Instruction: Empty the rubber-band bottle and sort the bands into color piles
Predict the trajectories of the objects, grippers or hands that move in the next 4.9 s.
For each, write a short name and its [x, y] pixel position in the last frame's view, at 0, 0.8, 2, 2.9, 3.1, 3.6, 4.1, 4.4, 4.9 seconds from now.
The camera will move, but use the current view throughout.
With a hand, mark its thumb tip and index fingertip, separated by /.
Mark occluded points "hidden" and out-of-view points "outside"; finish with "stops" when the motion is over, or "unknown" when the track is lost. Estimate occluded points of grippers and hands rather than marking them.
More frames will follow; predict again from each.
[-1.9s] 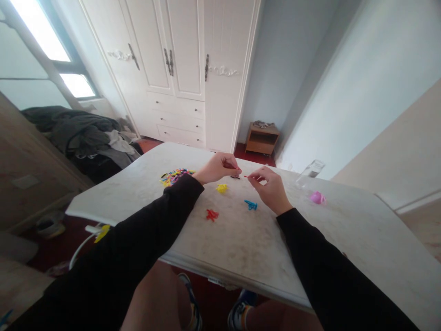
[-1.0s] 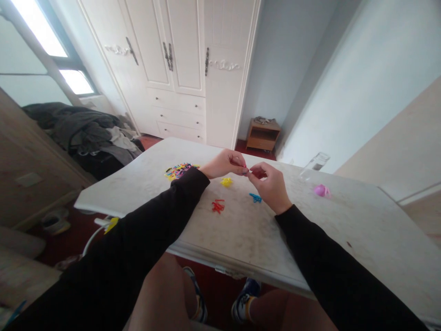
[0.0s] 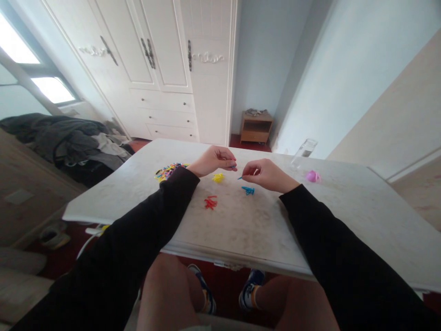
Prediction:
pink rubber band: hidden hidden hidden [240, 167] [244, 166] [250, 162] [251, 171] [251, 171] hidden
left hand: [239, 165]/[233, 162] [242, 170]/[234, 166] [241, 175]/[238, 166] [240, 169]/[236, 163] [231, 171]/[231, 166] [221, 175]/[225, 177] [224, 175]/[227, 176] [225, 175]/[227, 176] [198, 161]/[201, 162]
right hand: [242, 177]/[243, 180] [235, 172]/[239, 174] [249, 176]/[250, 179] [245, 168]/[244, 172] [250, 166]/[249, 170] [254, 164]/[254, 167] [252, 172]/[255, 173] [253, 171]/[250, 170] [251, 172]/[248, 173]

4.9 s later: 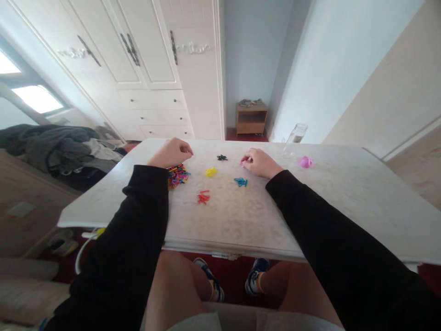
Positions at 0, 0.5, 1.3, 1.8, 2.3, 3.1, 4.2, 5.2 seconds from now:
blue rubber band: hidden hidden hidden hidden [210, 156] [218, 157] [226, 160] hidden
left hand: [189, 157]/[191, 158] [181, 160]/[188, 156] [180, 159]/[187, 153] [188, 156]/[188, 149] [214, 155]/[209, 148] [219, 159]/[213, 152] [216, 170]/[214, 165] [199, 153]/[202, 152]
right hand: [244, 163]/[241, 164] [243, 162]/[242, 165] [243, 163]/[242, 164] [242, 163]/[242, 164] [241, 159]/[238, 161] [224, 177]/[212, 165] [231, 164]/[229, 167] [242, 172]/[242, 177]

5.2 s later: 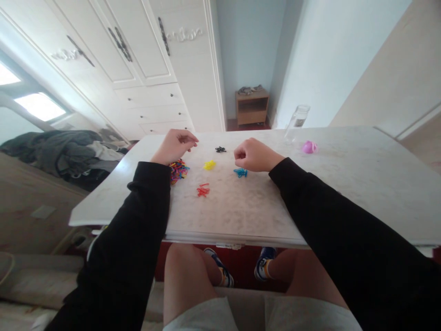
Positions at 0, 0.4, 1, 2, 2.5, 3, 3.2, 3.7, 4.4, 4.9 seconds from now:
left hand: [196, 145]/[199, 145] [187, 163]/[193, 161] [183, 164]/[194, 158] [183, 167]/[195, 161] [182, 168]/[196, 161] [182, 162]/[195, 155] [185, 162]/[195, 154] [196, 163]/[195, 154] [193, 169]/[195, 159] [193, 165]/[196, 156]

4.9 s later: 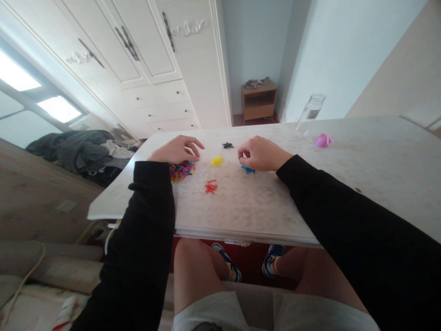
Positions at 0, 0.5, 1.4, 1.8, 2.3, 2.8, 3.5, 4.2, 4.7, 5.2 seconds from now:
blue rubber band: hidden [209, 156] [215, 157] [229, 158] [246, 158] [260, 172] [260, 172] hidden hidden hidden
pink rubber band: hidden hidden hidden hidden hidden hidden hidden [222, 158] [220, 159] [249, 147]
left hand: [200, 162]/[203, 153] [217, 155]/[214, 144] [222, 154]/[216, 145] [222, 155]/[213, 144] [223, 155]/[216, 146] [223, 156]/[217, 149] [223, 159]/[219, 150] [224, 162]/[220, 150] [224, 161]/[220, 151] [222, 145]/[216, 141]
right hand: [244, 160]/[242, 164] [234, 165]/[228, 165] [226, 172]/[212, 164] [243, 148]/[241, 154] [252, 159]/[249, 160] [250, 156]/[247, 158] [261, 169]/[259, 171] [234, 171]/[224, 169] [233, 171]/[222, 167] [250, 145]/[246, 146]

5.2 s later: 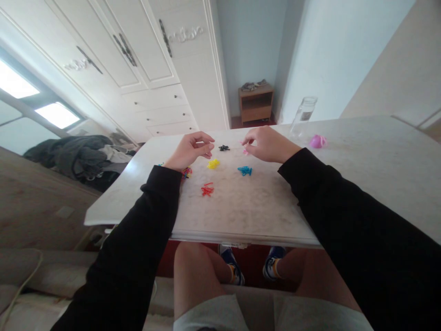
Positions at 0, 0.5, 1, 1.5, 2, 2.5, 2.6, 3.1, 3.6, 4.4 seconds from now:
left hand: [218, 148]/[212, 144] [213, 141]/[208, 143] [193, 162]/[201, 158] [188, 166]/[197, 160] [188, 166]/[197, 159] [186, 162]/[197, 156] [186, 161]/[197, 156] [188, 162]/[198, 155] [190, 166]/[197, 162] [184, 164]/[198, 156]
right hand: [246, 147]/[242, 148] [249, 152]/[247, 154] [247, 150]/[245, 153] [248, 151]/[245, 154] [249, 153]/[245, 156] [248, 155]/[245, 157] stops

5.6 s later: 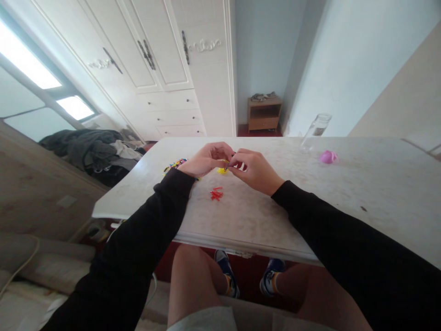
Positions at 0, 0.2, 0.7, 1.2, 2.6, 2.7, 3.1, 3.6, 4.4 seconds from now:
blue rubber band: hidden [230, 165] [252, 168] [255, 171] hidden hidden hidden hidden hidden
right hand: [230, 169]/[231, 171] [234, 166]/[234, 169] [253, 164]/[253, 166] [258, 172]/[258, 172] [241, 166]/[240, 167] [246, 164]/[245, 165] [258, 174]/[258, 175] [242, 170]/[243, 171] [232, 180]/[223, 178]

